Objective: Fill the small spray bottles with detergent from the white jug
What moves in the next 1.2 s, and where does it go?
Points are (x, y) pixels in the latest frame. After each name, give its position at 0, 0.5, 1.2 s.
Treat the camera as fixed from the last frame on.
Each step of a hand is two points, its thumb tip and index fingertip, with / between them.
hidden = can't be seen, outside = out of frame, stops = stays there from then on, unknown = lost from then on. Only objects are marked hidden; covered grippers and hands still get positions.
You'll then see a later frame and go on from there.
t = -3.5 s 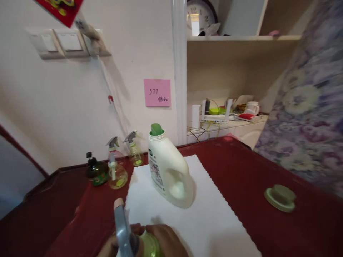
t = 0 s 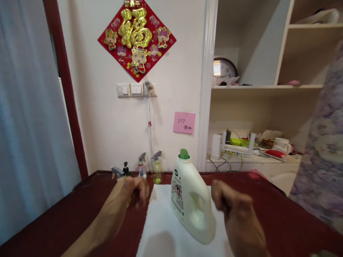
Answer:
left hand: (133, 175)/(142, 206) (167, 130)/(166, 154) (172, 138)/(169, 155)
right hand: (244, 188)/(225, 207) (200, 135)/(200, 154) (194, 142)/(197, 152)

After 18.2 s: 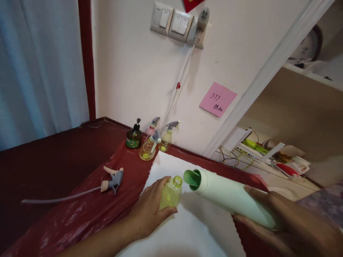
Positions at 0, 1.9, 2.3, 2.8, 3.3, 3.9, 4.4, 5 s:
white detergent jug: (241, 200) (211, 157) stops
grey and peach spray head with tube: (113, 181) (113, 181) (111, 182) (108, 184) (205, 161) (244, 171) (182, 172) (180, 174)

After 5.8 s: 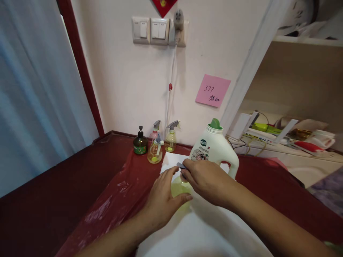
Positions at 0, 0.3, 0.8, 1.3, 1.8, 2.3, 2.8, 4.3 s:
yellow-green spray bottle body: (181, 191) (184, 197) (182, 198) (182, 199) (183, 198) (183, 197) (179, 197) (182, 197)
left hand: (190, 194)/(180, 169) (189, 178)/(184, 175) (187, 177)/(187, 178) (189, 178)/(186, 177) (190, 177)/(184, 173) (192, 179)/(186, 172) (192, 178)/(189, 180) (195, 179)/(186, 172)

